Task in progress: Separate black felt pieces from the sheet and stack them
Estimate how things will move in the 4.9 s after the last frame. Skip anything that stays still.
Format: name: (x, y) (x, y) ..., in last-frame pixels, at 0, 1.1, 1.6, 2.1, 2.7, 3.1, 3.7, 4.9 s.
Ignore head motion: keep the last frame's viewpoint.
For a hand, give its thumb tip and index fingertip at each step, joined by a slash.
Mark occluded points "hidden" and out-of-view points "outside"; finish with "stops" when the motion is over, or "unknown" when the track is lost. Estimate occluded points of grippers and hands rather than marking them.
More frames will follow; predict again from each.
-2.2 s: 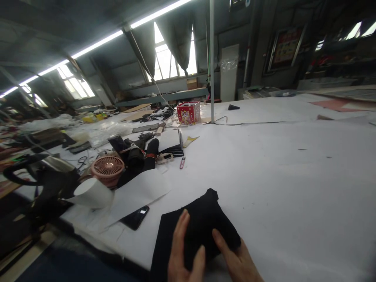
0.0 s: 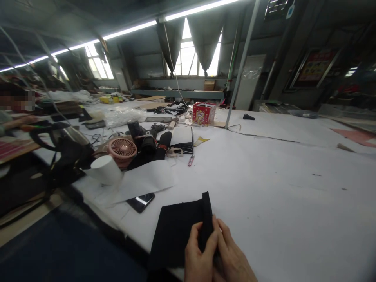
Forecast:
stack of black felt pieces: (182, 231) (215, 236) (217, 237) (217, 238) (217, 238) (215, 240) stops
left hand: (217, 235)/(209, 224) outside/(210, 262) (205, 270)/(204, 244) outside/(230, 269) outside/(231, 272) outside/(232, 274) outside/(233, 278) (206, 260)/(210, 253)
right hand: (213, 258)/(217, 219) (245, 276)/(243, 268) (240, 261)/(238, 243) outside/(226, 263) outside/(233, 270) (237, 260)/(240, 267) (242, 233)/(236, 213) (217, 232)/(214, 211)

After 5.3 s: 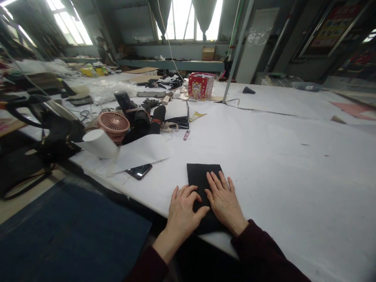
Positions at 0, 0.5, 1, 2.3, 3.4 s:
left hand: (204, 207)/(202, 203) (204, 207)/(198, 201) (203, 202)/(199, 199) (191, 206)/(196, 205) (196, 221)/(196, 211)

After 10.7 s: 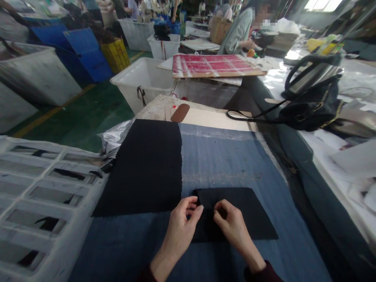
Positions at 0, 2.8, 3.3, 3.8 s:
stack of black felt pieces: (234, 215) (226, 194) stops
black felt piece: (234, 212) (130, 177) (138, 165) (138, 164)
right hand: (217, 211)/(215, 214) (167, 190)/(173, 199) (169, 179)/(174, 189) (169, 181)/(174, 189)

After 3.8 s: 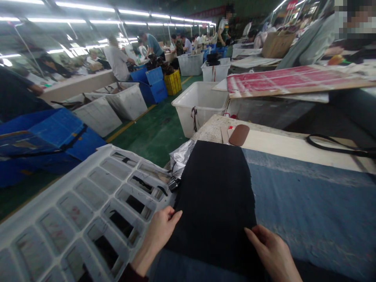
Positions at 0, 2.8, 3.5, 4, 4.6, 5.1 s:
stack of black felt pieces: (326, 273) outside outside outside stops
black felt piece: hidden outside outside hidden outside (230, 281)
left hand: (181, 211)/(177, 220) outside outside unknown
right hand: (246, 229)/(250, 241) outside outside unknown

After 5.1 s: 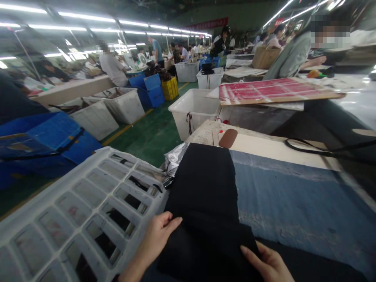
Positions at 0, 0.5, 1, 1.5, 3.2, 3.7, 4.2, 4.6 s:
stack of black felt pieces: (308, 266) (308, 266) (308, 266) (308, 266) (308, 266) (308, 266) outside outside
black felt piece: (207, 247) (202, 196) (202, 192) (202, 195) (205, 198) stops
left hand: (181, 217)/(172, 230) (173, 205)/(170, 214) (174, 200)/(170, 211) (175, 202)/(169, 212) unknown

